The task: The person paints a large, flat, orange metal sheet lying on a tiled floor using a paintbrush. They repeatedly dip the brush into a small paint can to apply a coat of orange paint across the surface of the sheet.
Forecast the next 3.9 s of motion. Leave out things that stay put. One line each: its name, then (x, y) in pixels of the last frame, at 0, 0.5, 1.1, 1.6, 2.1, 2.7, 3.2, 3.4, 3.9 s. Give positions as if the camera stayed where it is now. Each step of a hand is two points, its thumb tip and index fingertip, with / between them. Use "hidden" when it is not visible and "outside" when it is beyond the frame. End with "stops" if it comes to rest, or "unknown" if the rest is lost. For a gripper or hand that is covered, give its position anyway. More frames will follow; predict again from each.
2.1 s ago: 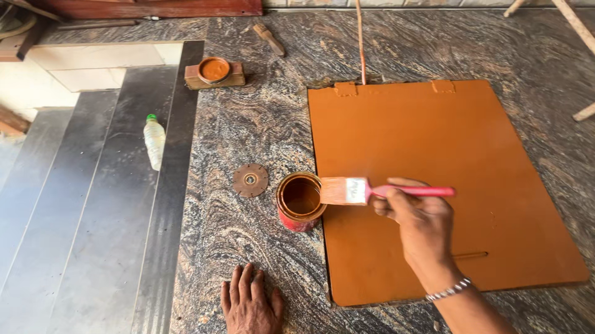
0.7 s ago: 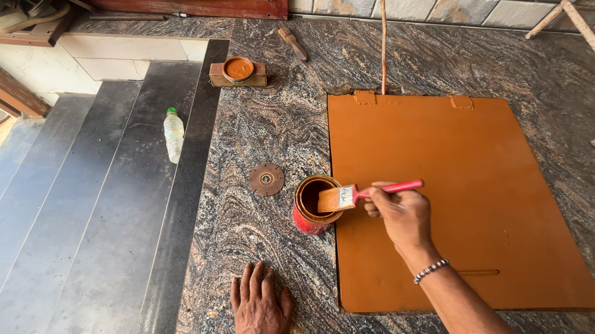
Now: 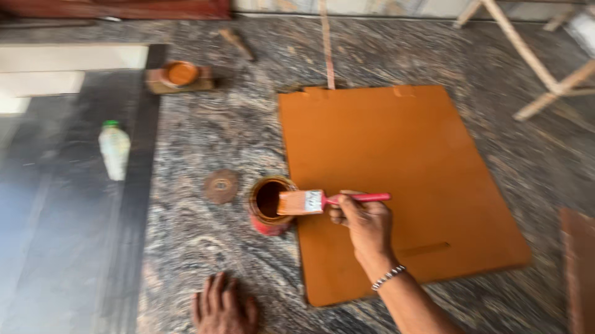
red-handled paintbrush: (326, 200) (345, 217) (441, 279) (474, 272) (437, 273) (435, 273) (477, 268) (446, 282) (480, 275)
right hand: (345, 195)/(341, 196) (367, 222)/(363, 222) (461, 281)/(458, 278) (467, 270)/(475, 270) (438, 275)/(435, 273) (435, 274)/(433, 269) (475, 264)/(475, 262) (443, 282)/(444, 273) (482, 274)/(484, 274)

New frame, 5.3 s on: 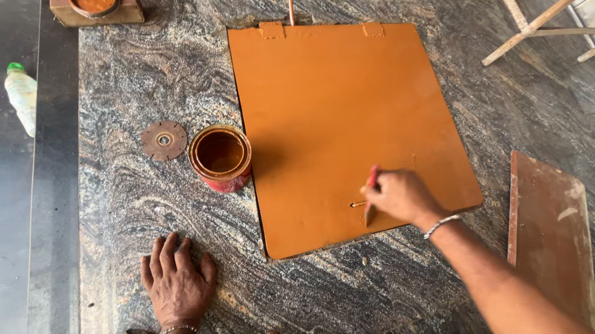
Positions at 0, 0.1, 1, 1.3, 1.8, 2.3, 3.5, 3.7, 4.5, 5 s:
red-handled paintbrush: (372, 196) (386, 189) (356, 198) (354, 208) (354, 205) (342, 212) (359, 207) (399, 204) (391, 202) (374, 208)
right hand: (370, 187)/(380, 197) (374, 185)/(386, 195) (348, 187)/(359, 197) (344, 195)/(360, 204) (342, 195)/(353, 207) (345, 197)/(358, 210) (368, 190)/(377, 204) (389, 191)/(406, 204) (384, 194)/(394, 200) (385, 194)/(391, 201)

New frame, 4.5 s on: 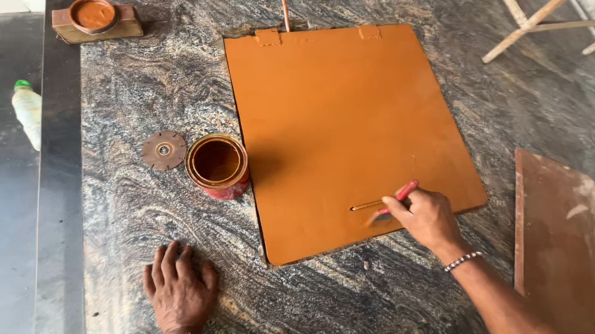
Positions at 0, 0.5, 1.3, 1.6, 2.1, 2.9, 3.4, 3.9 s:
red-handled paintbrush: (389, 208) (372, 214) (430, 205) (443, 204) (465, 200) (306, 250) (312, 247) (415, 199)
right hand: (382, 199)/(392, 205) (383, 200)/(390, 206) (435, 192)/(440, 209) (446, 198)/(453, 206) (470, 198)/(471, 196) (313, 249)/(312, 241) (319, 252)/(318, 242) (411, 199)/(413, 195)

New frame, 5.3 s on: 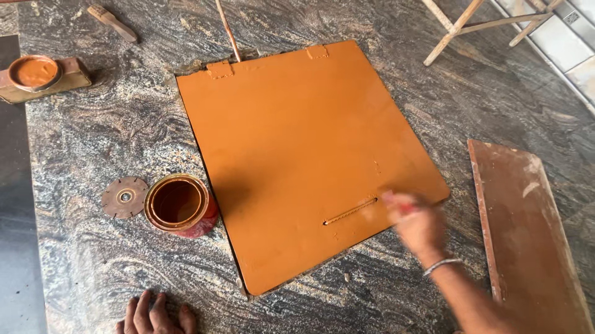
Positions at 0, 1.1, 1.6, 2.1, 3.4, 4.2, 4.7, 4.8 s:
red-handled paintbrush: (398, 203) (399, 218) (300, 267) (338, 252) (354, 242) (372, 234) (333, 261) (322, 258)
right hand: (390, 205)/(389, 197) (398, 217)/(396, 217) (317, 267)/(318, 262) (341, 255)/(337, 246) (371, 243)/(366, 237) (386, 238)/(379, 231) (338, 265)/(335, 256) (335, 259)/(333, 252)

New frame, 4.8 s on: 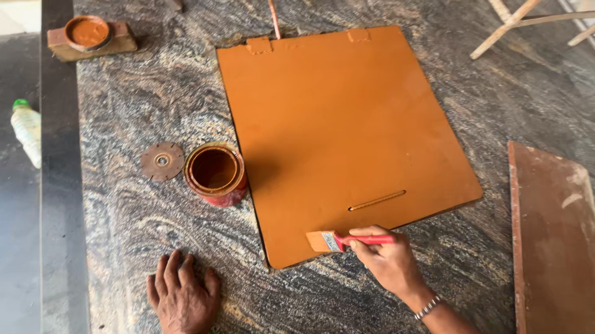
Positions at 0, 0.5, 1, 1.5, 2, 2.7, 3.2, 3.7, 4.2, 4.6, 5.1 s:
red-handled paintbrush: (344, 241) (376, 229) (448, 188) (434, 200) (360, 225) (418, 216) (322, 245) (398, 225) (325, 164) (247, 148) (228, 154)
left hand: (208, 269)/(185, 254) (206, 270)/(185, 257) (206, 269)/(185, 256) (206, 266)/(186, 255) (206, 269)/(185, 257) (208, 269)/(187, 255) (208, 266)/(188, 255) (207, 252)/(192, 245) (207, 262)/(188, 249) stops
right hand: (357, 244)/(356, 237) (376, 230)/(372, 216) (434, 190)/(435, 185) (422, 205)/(428, 197) (375, 226)/(371, 224) (419, 215)/(421, 215) (334, 247)/(336, 246) (402, 227)/(404, 220) (346, 165)/(340, 159) (257, 145)/(255, 144) (222, 153)/(233, 154)

